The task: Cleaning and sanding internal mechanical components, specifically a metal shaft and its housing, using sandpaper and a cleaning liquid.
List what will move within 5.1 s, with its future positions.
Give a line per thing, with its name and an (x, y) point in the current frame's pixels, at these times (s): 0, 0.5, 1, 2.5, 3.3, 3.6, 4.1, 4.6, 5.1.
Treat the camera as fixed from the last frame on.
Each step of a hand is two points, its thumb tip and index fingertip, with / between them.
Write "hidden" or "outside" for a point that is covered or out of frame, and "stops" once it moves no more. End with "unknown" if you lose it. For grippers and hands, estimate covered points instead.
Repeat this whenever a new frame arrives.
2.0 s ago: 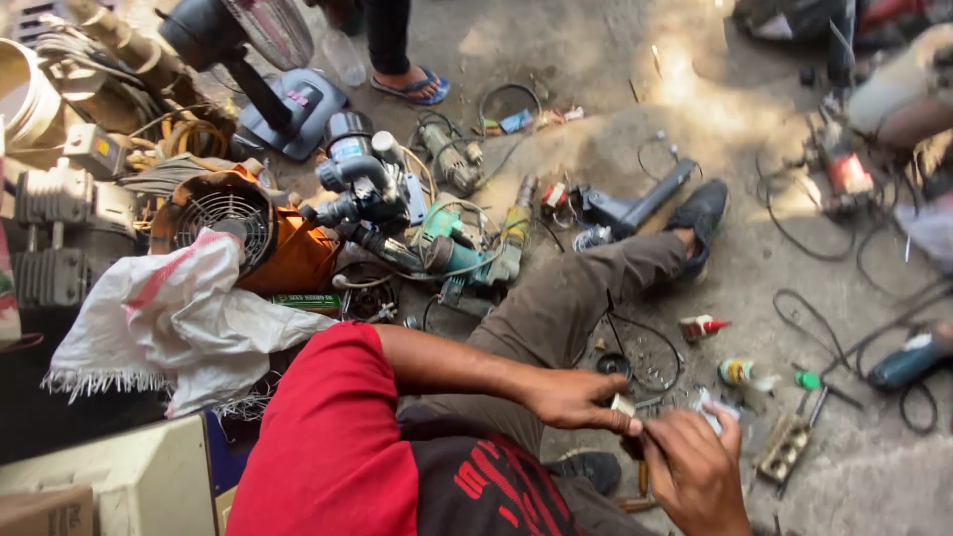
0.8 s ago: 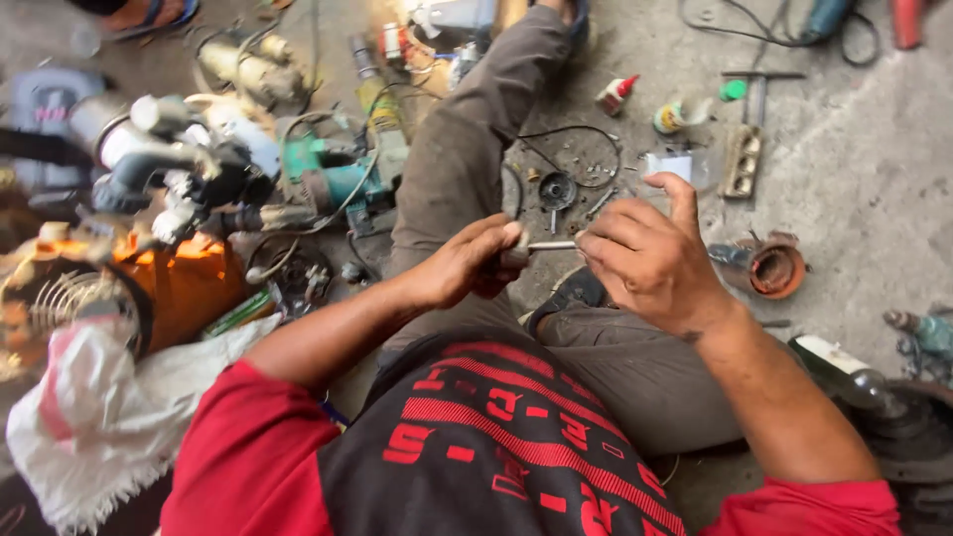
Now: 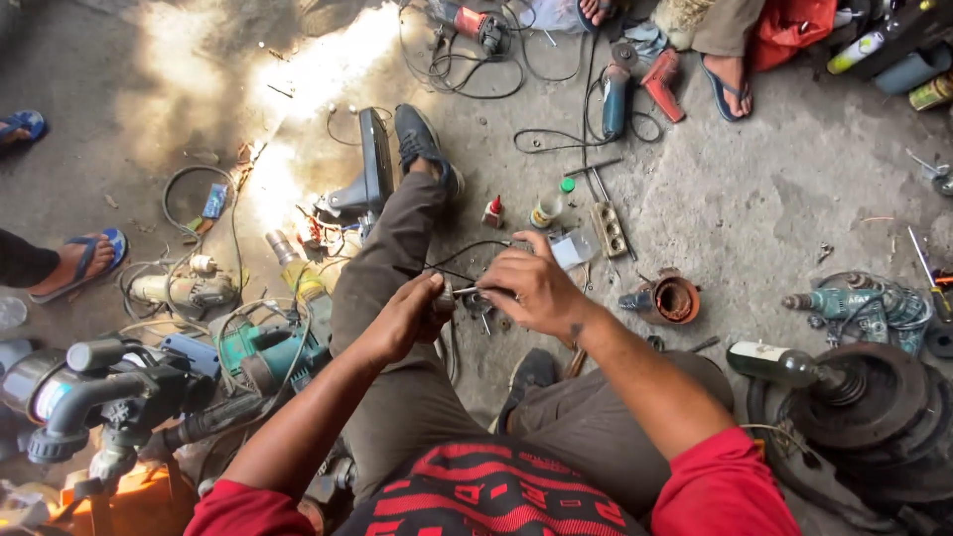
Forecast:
metal motor rotor with shaft: (454, 296) (464, 288) (458, 282) (454, 335) (475, 301) (466, 318) (463, 327) stops
small dark piece of sandpaper: (520, 247) (513, 247) hidden (518, 283) (534, 275) (540, 272) (531, 280) (519, 289) (514, 290)
left hand: (438, 281)/(443, 298) (454, 274)/(453, 291) (449, 264)/(445, 284) (446, 309)/(432, 334) (468, 280)/(469, 279) (455, 300)/(460, 303) (452, 299)/(453, 313) (450, 308)/(438, 330) (451, 310)/(436, 328)
right hand: (487, 295)/(484, 292) (480, 291)/(480, 293) (502, 286)/(504, 286) (483, 334)/(483, 335) (500, 299)/(505, 303) (496, 317)/(501, 322) (495, 323)/(494, 329) (489, 334)/(492, 337) (483, 337)/(481, 334)

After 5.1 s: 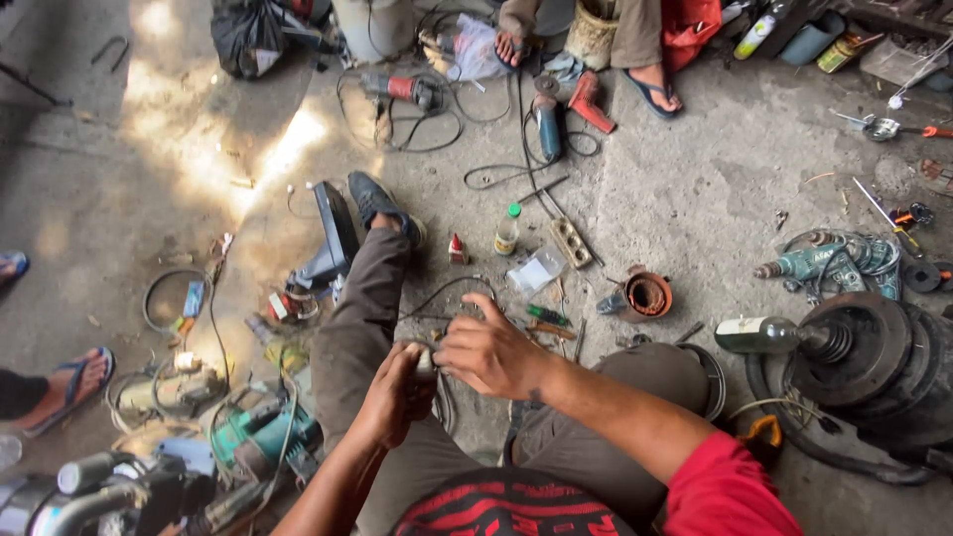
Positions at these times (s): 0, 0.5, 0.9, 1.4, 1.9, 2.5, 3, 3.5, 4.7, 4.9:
metal motor rotor with shaft: (426, 363) (423, 365) (433, 366) (455, 372) (464, 382) (454, 394) (456, 391) (458, 378) (479, 380) (481, 386)
small dark piece of sandpaper: (471, 311) (471, 322) (483, 357) (509, 353) hidden hidden hidden hidden hidden hidden
left hand: (416, 344)/(405, 364) (418, 357)/(413, 376) (427, 374)/(428, 358) (454, 396)/(450, 385) (455, 400)/(446, 365) (463, 411)/(444, 371) (464, 414)/(448, 374) (458, 405)/(450, 368) (487, 390)/(480, 361) (496, 402)/(487, 360)
right hand: (451, 363)/(447, 360) (452, 376)/(450, 368) (469, 366)/(470, 364) (490, 368)/(484, 365) (488, 376)/(479, 367) (478, 379)/(482, 377) (484, 380)/(493, 381) (487, 375)/(497, 383) (511, 370)/(521, 369) (505, 379)/(517, 377)

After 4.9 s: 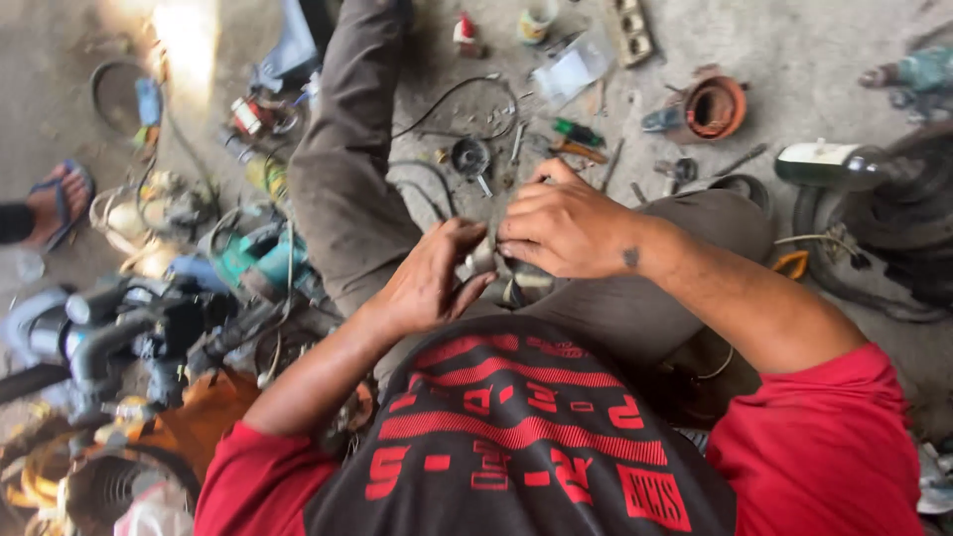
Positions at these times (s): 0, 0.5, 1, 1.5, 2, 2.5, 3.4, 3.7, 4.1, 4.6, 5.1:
metal motor rotor with shaft: (482, 258) (466, 253) (474, 248) (473, 254) (478, 254) (479, 252) (511, 227) (531, 215) (552, 179) (554, 183) (555, 187)
small dark piece of sandpaper: hidden hidden (548, 214) (541, 208) (548, 211) (547, 215) (578, 183) (599, 175) (623, 148) (640, 146) (640, 147)
left hand: (499, 278)/(491, 228) (481, 270)/(470, 222) (473, 276)/(458, 224) (480, 295)/(484, 235) (484, 291)/(483, 241) (482, 291)/(483, 237) (517, 257)/(523, 227) (531, 246)/(542, 216) (546, 211)/(579, 163) (534, 220)/(571, 161) (541, 217)/(568, 185)
right hand: (513, 248)/(527, 244) (500, 246)/(515, 241) (540, 217)/(540, 212) (532, 215)/(522, 208) (534, 217)/(530, 212) (533, 220)/(527, 214) (563, 201)/(558, 189) (583, 191)/(578, 179) (609, 159)/(605, 144) (618, 162)/(611, 151) (618, 161)/(610, 152)

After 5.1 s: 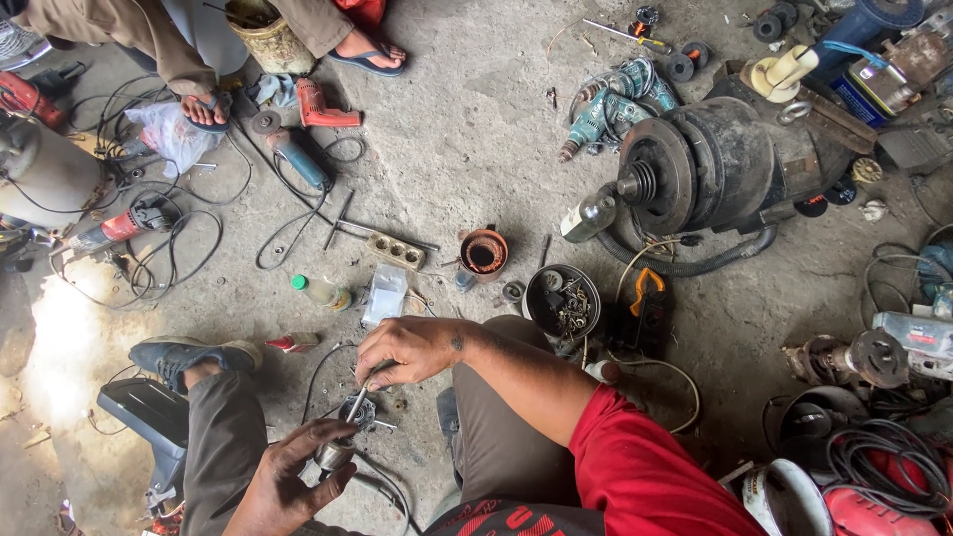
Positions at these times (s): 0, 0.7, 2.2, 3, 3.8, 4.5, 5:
metal motor rotor with shaft: (340, 444) (340, 447) (316, 329) (323, 345) (318, 383) (292, 388) (282, 386)
small dark piece of sandpaper: (378, 368) (378, 373) (415, 251) (381, 280) (378, 288) (380, 286) (385, 282)
left hand: (353, 469)/(354, 430) (351, 472)/(350, 430) (330, 354)/(296, 319) (334, 370)/(307, 339) (326, 408)/(303, 380) (290, 408)/(286, 388) (268, 395)/(279, 378)
right hand: (370, 390)/(360, 388) (371, 392)/(360, 389) (417, 241)/(414, 228) (374, 285)/(365, 272) (371, 296)/(361, 283) stops

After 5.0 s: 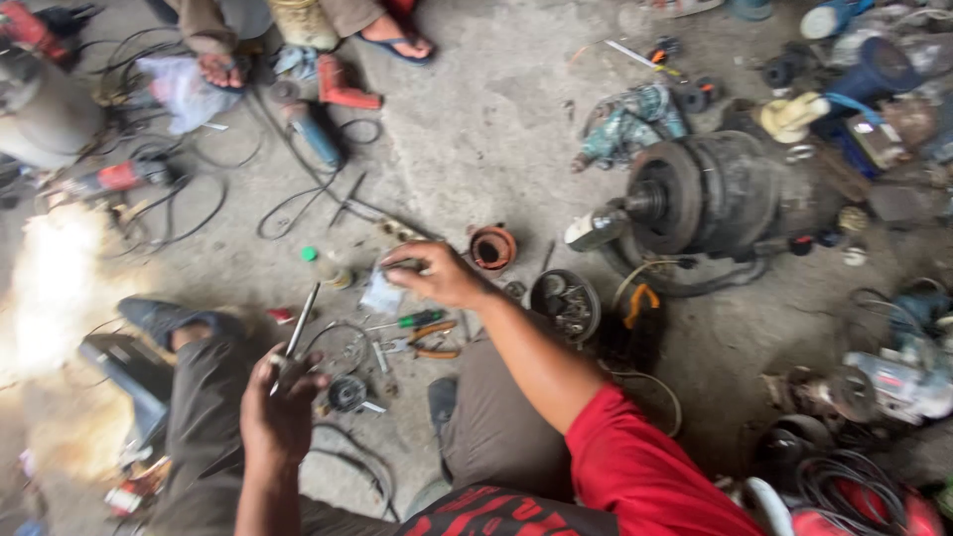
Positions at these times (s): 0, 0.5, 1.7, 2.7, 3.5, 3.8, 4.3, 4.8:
metal motor rotor with shaft: (287, 357) (288, 331) (303, 370) (298, 384) (308, 395) (313, 394) (316, 393) (307, 393)
small dark piece of sandpaper: (402, 265) (396, 278) (394, 270) (392, 275) (391, 279) stops
left hand: (273, 364)/(284, 349) (258, 343)/(307, 320) (270, 378)/(312, 375) (278, 397)/(311, 387) (291, 404)/(318, 395) (298, 403)/(324, 394) (301, 402)/(322, 390) (292, 402)/(315, 390)
right hand: (391, 274)/(384, 263) (392, 274)/(387, 264) (383, 279)/(375, 268) (379, 287)/(369, 274) (377, 291)/(366, 278) stops

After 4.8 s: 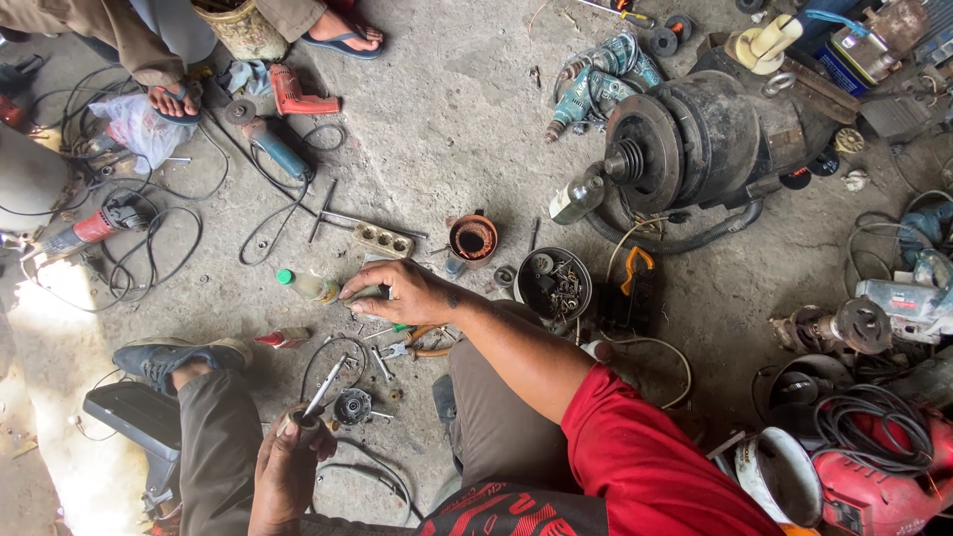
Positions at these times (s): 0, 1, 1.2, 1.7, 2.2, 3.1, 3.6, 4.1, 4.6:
metal motor rotor with shaft: (307, 414) (302, 412) (294, 413) (264, 407) (254, 422) (334, 431) (329, 426) (292, 440) (302, 421)
small dark piece of sandpaper: (368, 293) (369, 292) (399, 255) hidden hidden hidden hidden hidden hidden
left hand: (292, 426)/(315, 409) (278, 425)/(311, 415) (266, 427)/(302, 413) (243, 428)/(278, 400) (246, 442)/(269, 407) (336, 458)/(302, 404) (333, 450)/(309, 399) (298, 455)/(301, 418) (300, 442)/(306, 407)
right hand: (354, 308)/(342, 296) (356, 307)/(343, 296) (391, 267)/(380, 255) (500, 310)/(504, 295) (515, 266)/(509, 264) (341, 427)/(322, 384) (337, 417)/(326, 388) (491, 263)/(485, 247) (545, 229)/(539, 219)

